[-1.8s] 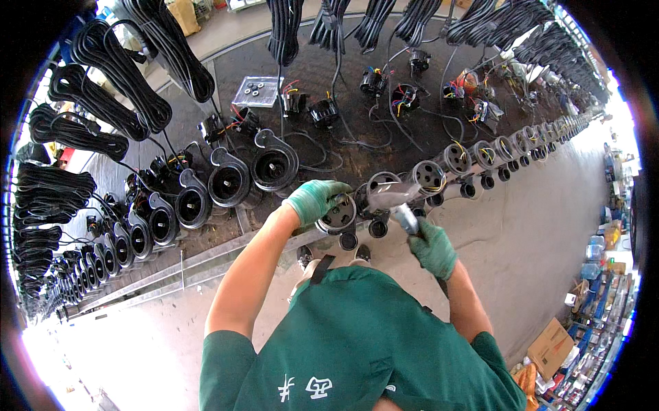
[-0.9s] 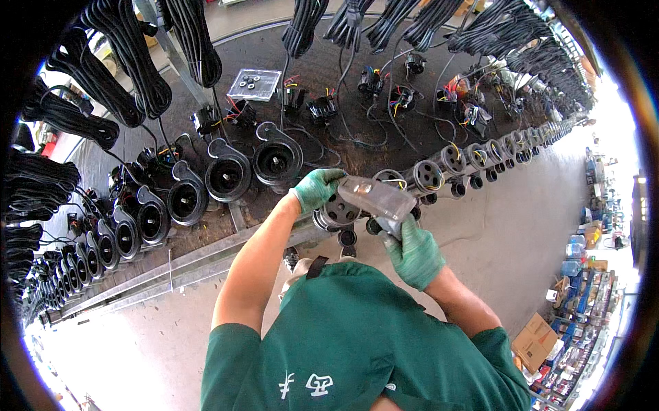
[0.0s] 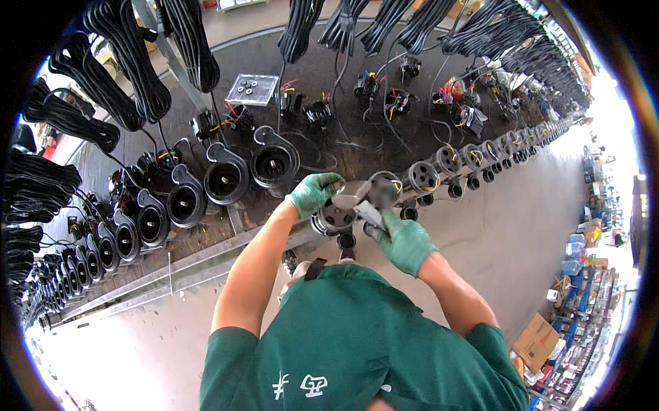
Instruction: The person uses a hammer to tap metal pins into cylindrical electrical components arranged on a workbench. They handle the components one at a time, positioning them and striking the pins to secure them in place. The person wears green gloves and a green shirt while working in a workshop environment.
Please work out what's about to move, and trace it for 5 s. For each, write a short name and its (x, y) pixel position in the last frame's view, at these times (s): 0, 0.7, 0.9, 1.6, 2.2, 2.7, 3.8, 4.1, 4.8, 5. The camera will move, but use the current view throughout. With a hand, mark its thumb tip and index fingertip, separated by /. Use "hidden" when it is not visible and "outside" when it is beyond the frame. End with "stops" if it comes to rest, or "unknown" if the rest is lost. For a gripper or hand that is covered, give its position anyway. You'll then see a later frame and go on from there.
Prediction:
hammer: (373, 217) (446, 188) (465, 181) (467, 189) (467, 189) (467, 189) (467, 189) (462, 188) (441, 205) (427, 196)
steel cylindrical pump with black base: (336, 214) (335, 212) (329, 214) (319, 182) (321, 195) (328, 188) (321, 157) (327, 153) stops
left hand: (340, 188)/(343, 182) (325, 217)/(310, 181) (345, 233)/(312, 200) (329, 181)/(311, 165) (317, 187)/(317, 189) (325, 192)/(323, 182) (317, 164)/(315, 159) (361, 192)/(348, 178) (379, 216)/(372, 210) (384, 211)/(375, 199)
right hand: (373, 231)/(383, 219) (437, 206)/(445, 195) (460, 186)/(467, 176) (343, 239)/(330, 229) (337, 230)/(322, 211) (331, 164)/(332, 143) (428, 162)/(424, 141) (458, 196)/(463, 178) (441, 213)/(442, 210) (430, 209)/(429, 200)

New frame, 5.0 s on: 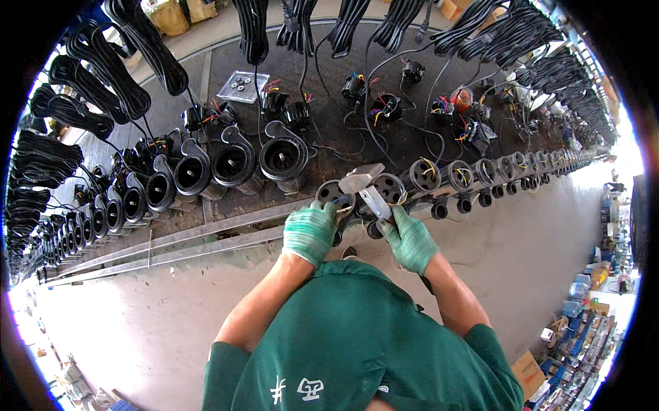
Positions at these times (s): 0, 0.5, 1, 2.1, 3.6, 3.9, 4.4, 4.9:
hammer: (383, 213) (400, 218) (384, 217) (369, 215) (488, 196) (493, 206) stops
steel cylindrical pump with black base: (335, 199) (338, 197) (335, 201) (333, 203) (321, 207) (315, 202) (336, 164) (333, 168)
left hand: (336, 222)/(329, 209) (353, 207)/(340, 197) (344, 225)/(334, 226) (345, 226)/(338, 226) (322, 232)/(304, 214) (327, 214)/(304, 187) (342, 180)/(327, 161) (340, 168)/(327, 166)
right hand: (386, 227)/(388, 217) (395, 227)/(400, 232) (382, 232)/(389, 220) (374, 226)/(383, 216) (481, 198)/(484, 198) (381, 243)/(372, 230) (321, 222)/(320, 215) (337, 215)/(334, 205)

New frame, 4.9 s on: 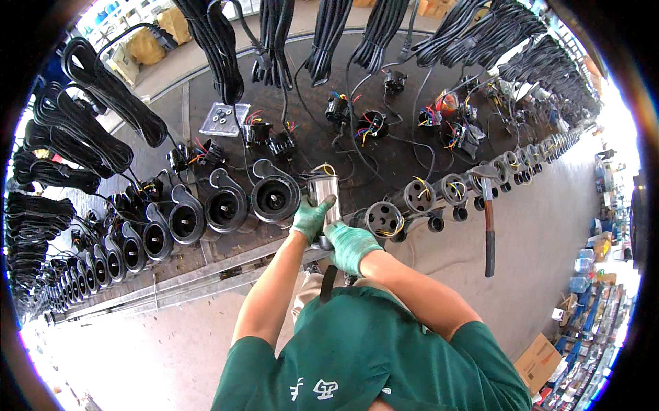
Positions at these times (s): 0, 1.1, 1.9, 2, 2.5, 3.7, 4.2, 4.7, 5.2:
hammer: (489, 214) (489, 214) (484, 208) (484, 208) (476, 214) (408, 229) (408, 230) (494, 206) (505, 192)
steel cylindrical pump with black base: (324, 202) (323, 187) (321, 180) stops
steel cylindrical pump with black base: (382, 220) (382, 220) (382, 220) (382, 220) (378, 222) (376, 220) (374, 221) (372, 221) (363, 225)
left hand: (332, 198)/(318, 195) (329, 196)/(327, 189) (334, 220)/(318, 210) (372, 240)/(358, 219) (378, 235)/(375, 228) (358, 226)/(358, 220) (358, 227)/(358, 221) (356, 226)/(350, 221) (381, 242)/(348, 213)
right hand: (335, 248)/(331, 238) (340, 188)/(336, 174) (478, 216)/(488, 200) (476, 211)/(490, 195) (470, 220)/(472, 212) (413, 244)/(419, 233) (413, 245)/(419, 236) (489, 211)/(495, 203) (494, 198)/(498, 190)

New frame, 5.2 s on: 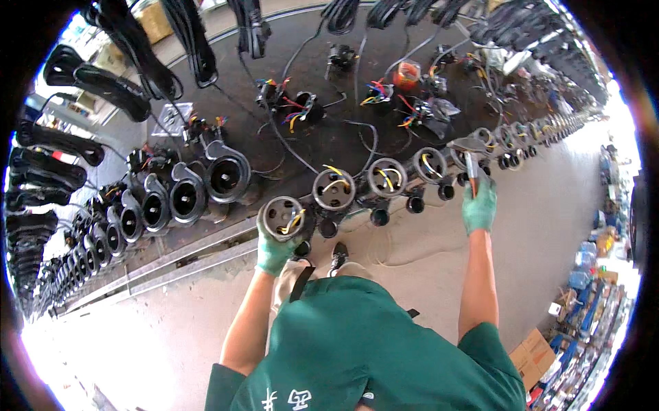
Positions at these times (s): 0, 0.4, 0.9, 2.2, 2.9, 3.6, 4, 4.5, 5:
hammer: (474, 182) (477, 193) (477, 193) (477, 193) (473, 185) (474, 187) (399, 200) (392, 193) (394, 197)
steel cylindrical pump with black base: (283, 219) (281, 189) (282, 169) (286, 160) (279, 159) stops
left hand: (305, 238)/(271, 205) (298, 200)/(275, 176) (295, 171)/(281, 165) (292, 166)/(290, 158) (336, 187)/(346, 162) (346, 207)/(340, 205) (357, 216)/(357, 215) (359, 222)/(360, 217) (360, 221)/(358, 219)
right hand: (461, 188)/(468, 179) (305, 249)/(293, 235) (297, 223)/(281, 208) (319, 189)/(318, 166) (466, 196)/(479, 178) (464, 200)/(464, 189) (404, 223)/(406, 208) (390, 213)/(398, 198) (386, 212)/(397, 197)

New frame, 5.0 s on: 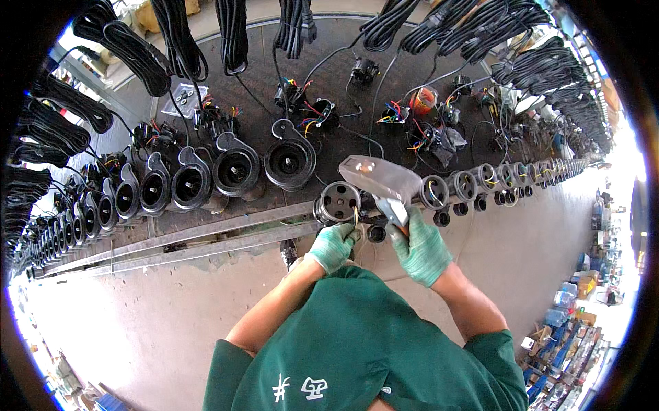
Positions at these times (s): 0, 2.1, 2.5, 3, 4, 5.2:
hammer: (397, 218) (495, 211) (495, 211) (495, 211) (495, 211) (472, 217)
steel cylindrical pump with black base: (340, 202) (327, 170) (329, 166) (338, 187) (345, 159) (343, 152)
left hand: (359, 235)/(356, 232) (344, 181)/(323, 163) (337, 171)/(320, 165) (323, 183)/(333, 182) (349, 170)/(337, 161) (380, 172)/(388, 174)
right hand: (389, 232)/(401, 219) (332, 239)/(324, 222) (338, 215)/(333, 206) (340, 184)/(337, 162) (356, 153)/(354, 128) (462, 227)/(462, 223)

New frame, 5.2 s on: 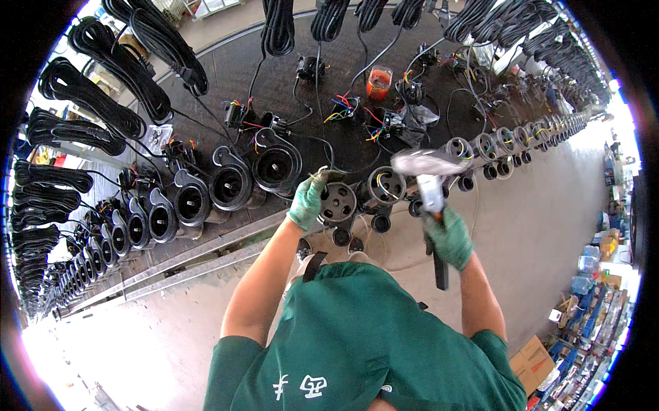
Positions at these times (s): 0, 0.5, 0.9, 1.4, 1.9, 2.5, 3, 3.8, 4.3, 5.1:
hammer: (435, 206) (370, 220) (370, 216) (372, 217) (367, 213) (486, 177) (495, 179) stops
steel cylindrical pump with black base: (336, 202) (337, 204) (338, 204) (339, 205) (338, 203) (332, 205) (327, 204) (323, 164) (326, 166) (328, 152)
left hand: (323, 176)/(336, 175) (325, 172)/(340, 172) (323, 173)/(338, 169) (322, 175)/(337, 173) (317, 170)/(333, 169) (328, 226)/(314, 183) (344, 220)/(320, 190) (333, 169)/(316, 167) (327, 171)/(317, 171) (329, 158)/(329, 156)
right hand: (424, 219)/(426, 213) (373, 235)/(385, 227) (378, 231)/(389, 221) (377, 237)/(388, 227) (374, 230)/(383, 221) (478, 184)/(488, 183) (443, 204)/(439, 195) (340, 213)/(332, 198) (311, 132)/(316, 116) (326, 130)/(334, 119)

